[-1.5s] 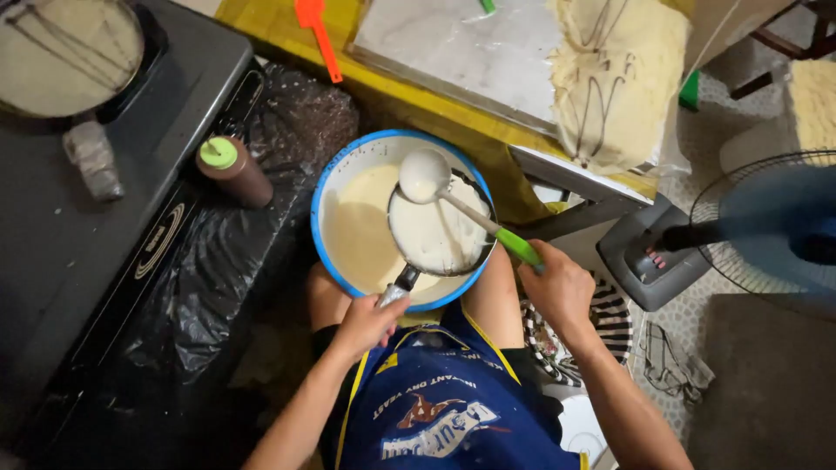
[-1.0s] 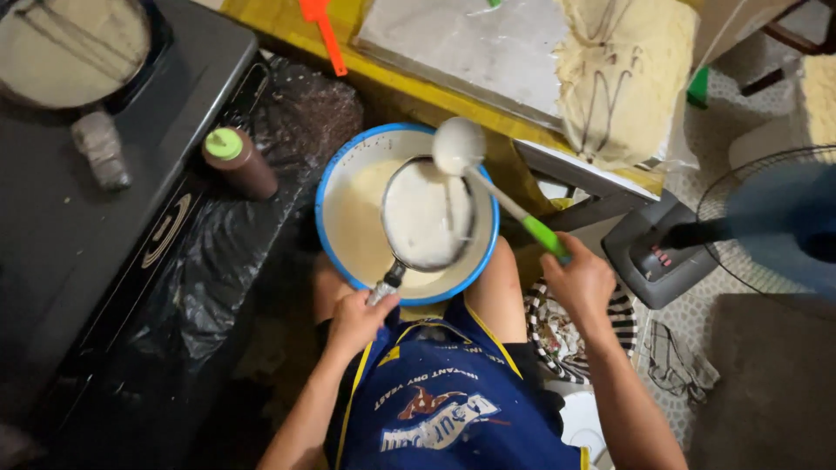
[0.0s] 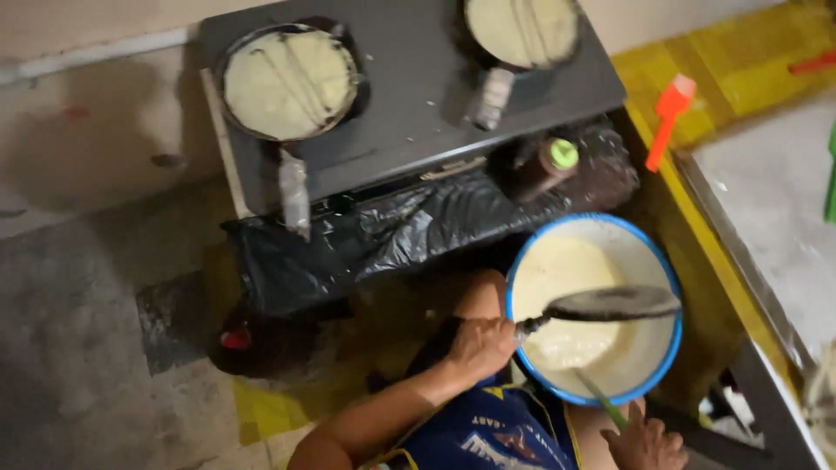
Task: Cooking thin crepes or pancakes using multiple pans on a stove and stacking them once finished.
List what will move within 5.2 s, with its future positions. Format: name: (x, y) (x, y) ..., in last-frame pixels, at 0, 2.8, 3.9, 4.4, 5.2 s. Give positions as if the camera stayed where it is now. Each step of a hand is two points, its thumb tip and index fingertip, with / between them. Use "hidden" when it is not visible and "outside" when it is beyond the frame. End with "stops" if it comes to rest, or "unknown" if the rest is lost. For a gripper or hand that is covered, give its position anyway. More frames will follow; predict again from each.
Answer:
small frying pan with wrapped handle: (611, 304) hidden hidden (296, 86) (296, 86)
small frying pan with wrapped handle: (289, 85) outside outside outside (800, 226)
left hand: (510, 334)/(504, 334) (462, 331)/(445, 316) (476, 342)/(461, 322) (510, 311)/(488, 284) (502, 110)/(492, 117)
right hand: (598, 430)/(635, 405) outside outside outside (746, 363)/(724, 337)

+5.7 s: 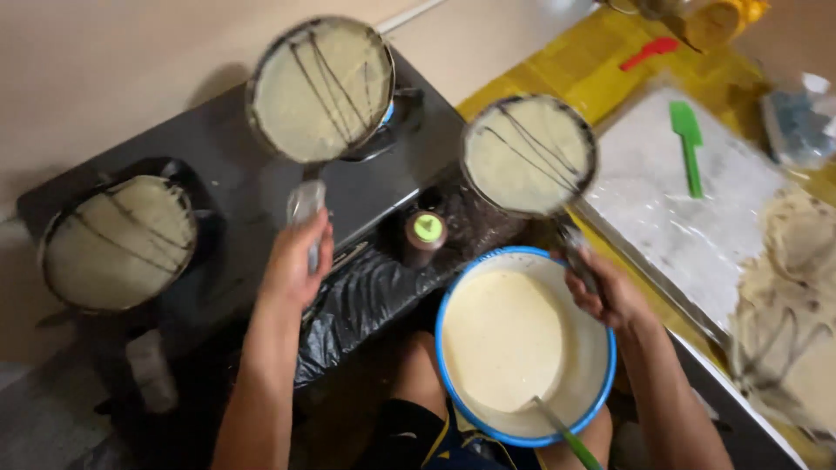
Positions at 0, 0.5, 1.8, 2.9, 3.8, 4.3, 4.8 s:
small frying pan with wrapped handle: (529, 155) (367, 102) hidden (352, 109) stops
small frying pan with wrapped handle: (321, 90) (194, 202) (830, 257) outside (403, 240) (299, 304) (552, 393)
left hand: (320, 212)/(325, 229) (280, 380)/(282, 383) (551, 431)/(526, 436) (562, 441)/(535, 447) (493, 405)/(479, 376) (327, 442)/(326, 448) (488, 464)/outside
right hand: (579, 247)/(555, 259) (422, 157)/(407, 179) outside outside (482, 372)/(458, 384) (411, 251)/(445, 223) (602, 428)/(610, 388)

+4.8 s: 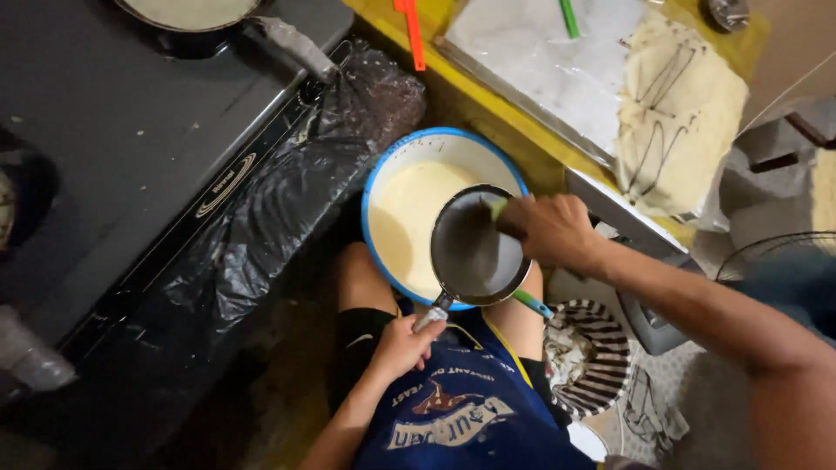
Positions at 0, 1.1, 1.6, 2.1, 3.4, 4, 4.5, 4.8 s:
small frying pan with wrapped handle: (482, 245) (108, 179) (269, 151) (369, 134) (436, 209) (419, 181) (430, 177) (475, 180)
ladle with green handle: (525, 299) (525, 299) (525, 299) (525, 299) (541, 252) (524, 201) (534, 211) (527, 223)
left hand: (441, 324)/(433, 337) (287, 297)/(269, 294) unknown
right hand: (526, 254)/(528, 221) (308, 196)/(323, 131) (613, 60)/(620, 38) (584, 203)/(588, 192) (597, 274)/(584, 256) (579, 250)/(571, 222) (600, 263)/(588, 241) (590, 280)/(581, 254)

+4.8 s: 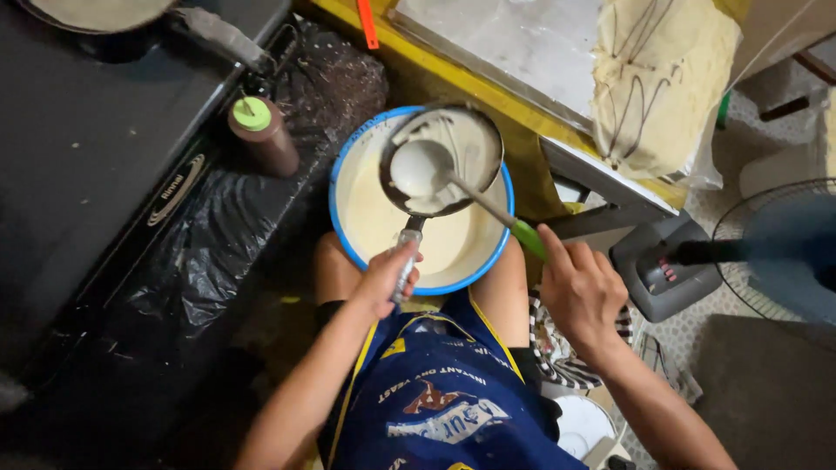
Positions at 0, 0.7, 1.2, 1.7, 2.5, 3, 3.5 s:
small frying pan with wrapped handle: (98, 13) (98, 13) (98, 13) (98, 13) (98, 13) (98, 13) outside
small frying pan with wrapped handle: (441, 161) (472, 206) (494, 185) (487, 195) (435, 201) (414, 206) (373, 123)
ladle with green handle: (483, 202) (556, 198) (523, 185) (517, 185) (479, 255) (490, 268) (490, 268)
left hand: (413, 242)/(416, 258) (431, 293)/(423, 300) (454, 291)/(444, 293) (433, 287)/(418, 294) (377, 278)/(363, 267) (400, 285)/(399, 292) (355, 209)/(352, 226)
right hand: (557, 255)/(544, 230) (599, 270)/(603, 236) (597, 246)/(583, 218) (577, 252)/(571, 224) (516, 282)/(500, 268) (464, 215)/(489, 192) outside/(187, 4)

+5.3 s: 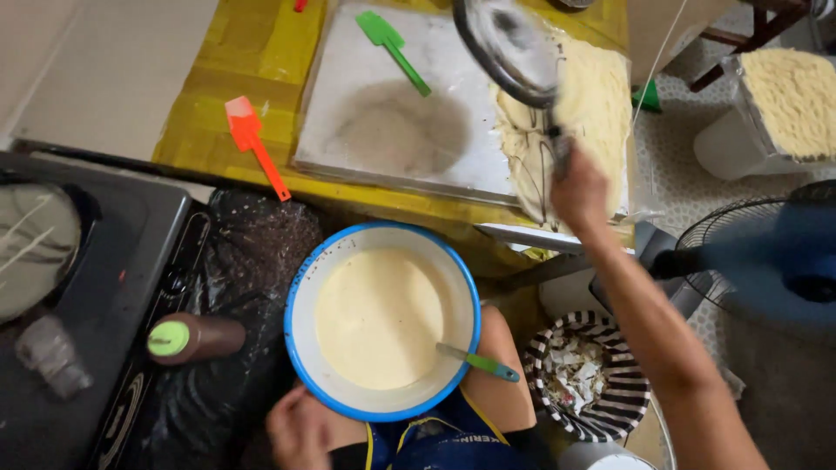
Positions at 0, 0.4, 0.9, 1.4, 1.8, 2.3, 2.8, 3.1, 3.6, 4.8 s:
small frying pan with wrapped handle: (507, 47) (120, 400) outside (388, 380) (361, 370) outside (280, 350) (333, 329) (350, 337) (333, 323)
ladle with green handle: (470, 359) (470, 359) (470, 359) (470, 359) (470, 359) (470, 355) (470, 351) (459, 340) (482, 351) (407, 365)
chocolate squeeze bottle with green cap: (195, 338) (207, 332) (225, 323) (431, 401) (437, 404) (196, 348) (178, 360) stops
left hand: (336, 400)/(311, 381) outside/(287, 455) outside outside outside outside outside (345, 459)/outside (327, 456)/outside (331, 405)/(339, 425)
right hand: (549, 173)/(557, 160) (302, 443)/(295, 444) (218, 333)/(229, 276) (448, 413)/(435, 363) (441, 416)/(444, 348) (199, 375)/(206, 315) (493, 352)/(489, 330) (503, 326)/(501, 329) (553, 346)/(544, 328) (499, 369)/(479, 347)

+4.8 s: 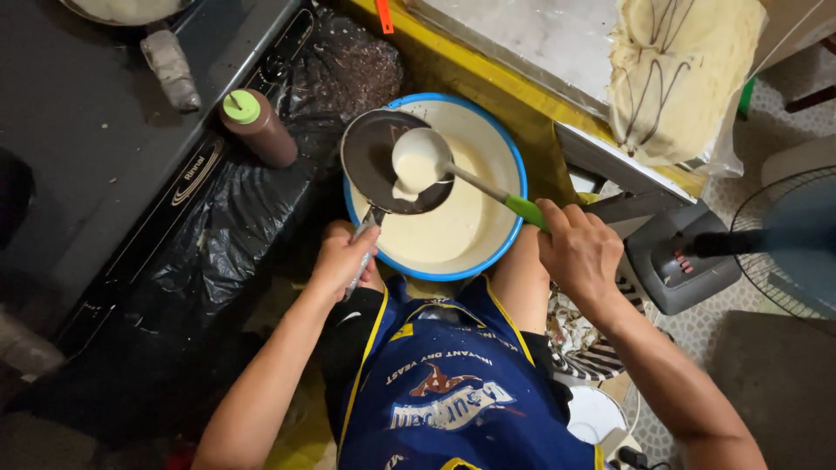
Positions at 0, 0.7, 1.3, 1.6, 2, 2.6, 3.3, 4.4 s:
small frying pan with wrapped handle: (397, 162) (387, 123) (471, 197) (475, 187) (471, 198) (453, 189) (446, 203) (450, 211)
ladle with green handle: (481, 185) (488, 175) (503, 191) (542, 187) (533, 178) (521, 178) (509, 240) hidden
left hand: (376, 229)/(374, 253) (412, 234)/(412, 248) (437, 264)/(420, 282) (439, 279)/(427, 292) (430, 275)/(422, 292) (421, 269)/(410, 287) (382, 278)/(369, 277) (406, 280)/(407, 268)
right hand: (550, 232)/(542, 203) (560, 232)/(552, 201) (557, 247)/(561, 221) (587, 251)/(596, 224) (578, 237)/(586, 215) (563, 240)/(571, 216) (549, 260)/(539, 246) (189, 328)/(210, 332)

